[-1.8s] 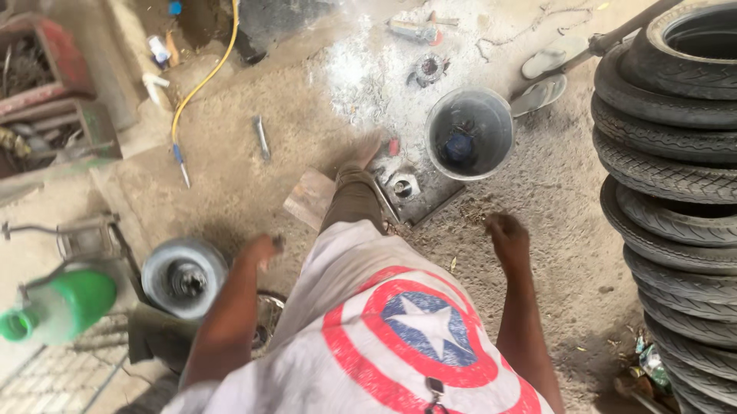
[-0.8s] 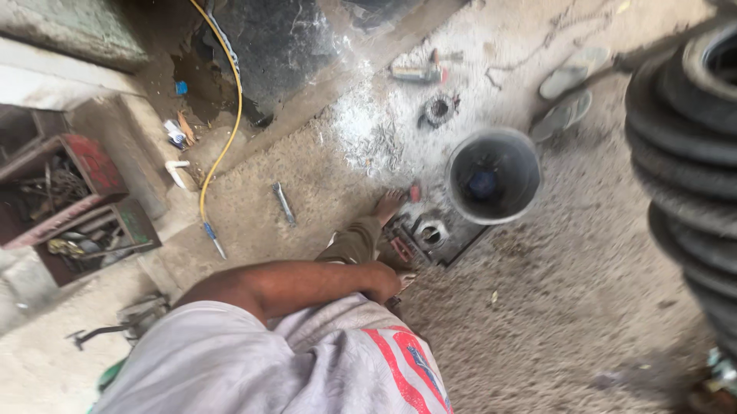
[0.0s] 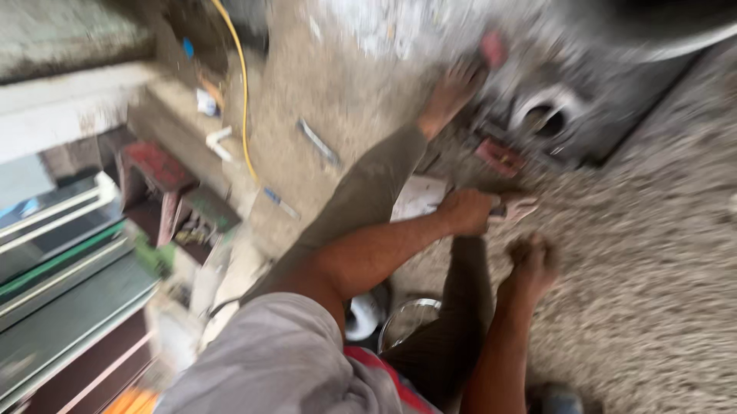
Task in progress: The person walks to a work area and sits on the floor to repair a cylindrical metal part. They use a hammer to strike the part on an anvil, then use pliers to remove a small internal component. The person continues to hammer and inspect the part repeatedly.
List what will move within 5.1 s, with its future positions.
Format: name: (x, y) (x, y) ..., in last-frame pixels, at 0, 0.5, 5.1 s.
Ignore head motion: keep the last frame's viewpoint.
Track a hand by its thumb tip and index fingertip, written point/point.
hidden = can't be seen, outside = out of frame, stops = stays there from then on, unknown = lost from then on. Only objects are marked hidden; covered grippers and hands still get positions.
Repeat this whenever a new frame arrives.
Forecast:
steel punch: (497, 210) (530, 194) hidden
left hand: (483, 224)/(482, 219) (506, 203)/(510, 191) unknown
right hand: (529, 230)/(527, 226) (583, 215)/(586, 212) (513, 116)/(517, 110)

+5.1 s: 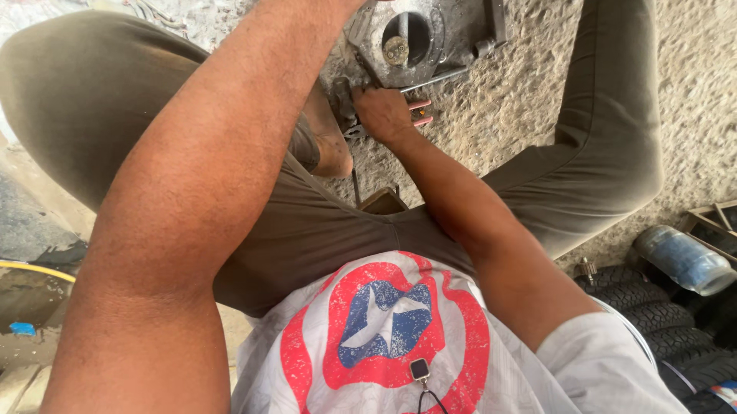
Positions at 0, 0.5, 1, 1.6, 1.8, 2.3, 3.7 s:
cylindrical metal part: (396, 49) (396, 45) hidden hidden hidden hidden (461, 41)
metal anvil block with a hole: (403, 37) (412, 23) outside hidden hidden hidden (385, 36)
right hand: (360, 105)/(358, 97) (376, 48)/(403, 9) (340, 49)/outside (337, 11)/(358, 5) (344, 11)/(363, 6) outside (434, 39)/(441, 23)

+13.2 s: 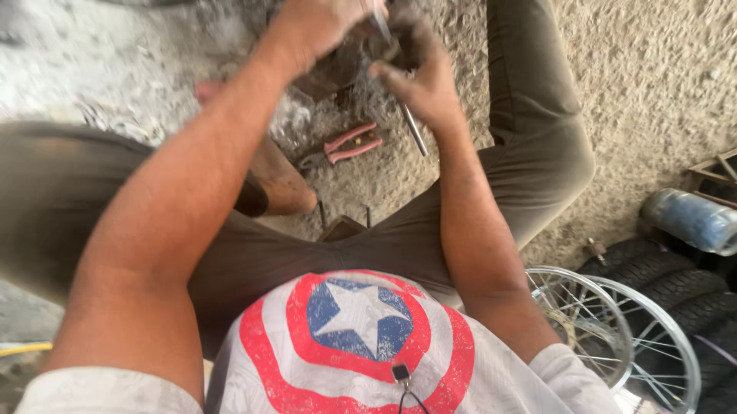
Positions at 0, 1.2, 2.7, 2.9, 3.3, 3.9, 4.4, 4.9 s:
cylindrical metal part: (386, 48) (376, 44) (388, 12) (386, 12) outside (409, 6) (389, 12) (387, 18)
steel punch: (379, 21) (322, 11) hidden hidden hidden hidden hidden (380, 3)
left hand: outside/(381, 2) (334, 23)/outside outside outside/(389, 3) outside outside (397, 15)/outside (393, 21)/outside
right hand: (377, 65)/(388, 30) (357, 49)/(375, 30) (401, 31)/(407, 9) (396, 24)/(400, 17) (413, 24)/(416, 14) (393, 26)/(388, 12) (378, 27)/(374, 7) (381, 34)/(380, 11)

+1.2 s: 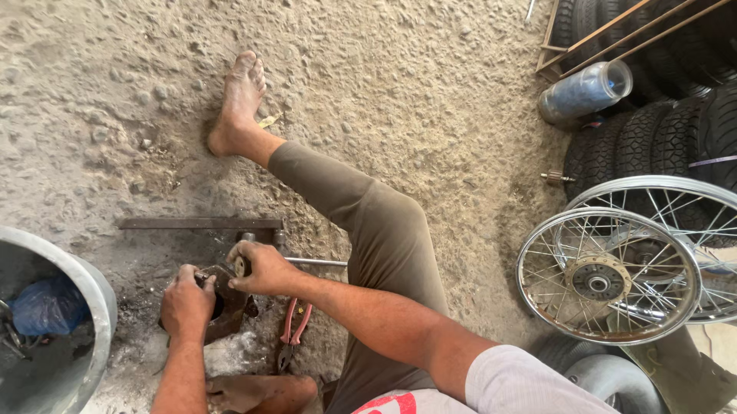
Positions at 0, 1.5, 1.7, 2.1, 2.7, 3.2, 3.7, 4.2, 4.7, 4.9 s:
cylindrical metal part: (241, 266) (215, 262) (217, 261) (201, 262) (224, 246) (220, 257) (223, 259) (213, 260) (220, 254) (207, 262)
steel punch: (201, 277) hidden hidden hidden hidden hidden (203, 268) (193, 271) (200, 266) (187, 271)
left hand: (214, 275)/(196, 271) (195, 261)/(207, 253) (204, 261)/(214, 256) (182, 266)/(199, 253) (212, 254)/(214, 245) (216, 264)/(212, 251) (219, 267)/(216, 249) (203, 266)/(213, 250) (213, 265)/(211, 248) (198, 268)/(204, 254)
right hand: (232, 282)/(233, 260) (236, 257)/(225, 247) (230, 257)/(228, 252) (239, 246)/(234, 242) (231, 257)/(224, 252) (228, 263)/(216, 256) (235, 262)/(223, 253) (225, 259)/(220, 251) (231, 261)/(222, 252) (227, 265)/(219, 257)

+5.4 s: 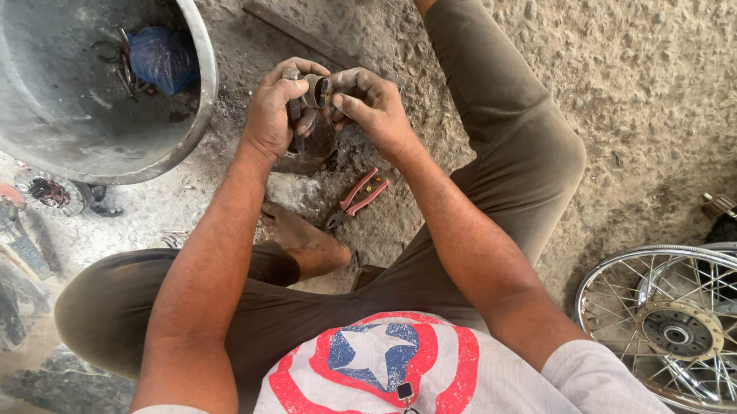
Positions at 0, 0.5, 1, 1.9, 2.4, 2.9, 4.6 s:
pink-handled pliers: (358, 197) (358, 197) (358, 197) (358, 197) (358, 197) (358, 197) (345, 137)
cylindrical metal part: (318, 91) (316, 91) (322, 88) (324, 84) (301, 79) (262, 165) (218, 109)
steel punch: (294, 106) (293, 111) (297, 79) (293, 113) (290, 132) (217, 163) (232, 148)
left hand: (301, 86)/(322, 77) (301, 87)/(317, 79) (312, 79)/(322, 81) (316, 70)/(323, 80) (278, 60)/(308, 71) (242, 152)/(272, 136) (210, 66)/(225, 99)
right hand: (338, 98)/(332, 85) (318, 115)/(333, 85) (326, 107)/(342, 85) (330, 100)/(344, 84) (334, 102)/(345, 112) (337, 167)/(340, 150) (346, 171)/(353, 179)

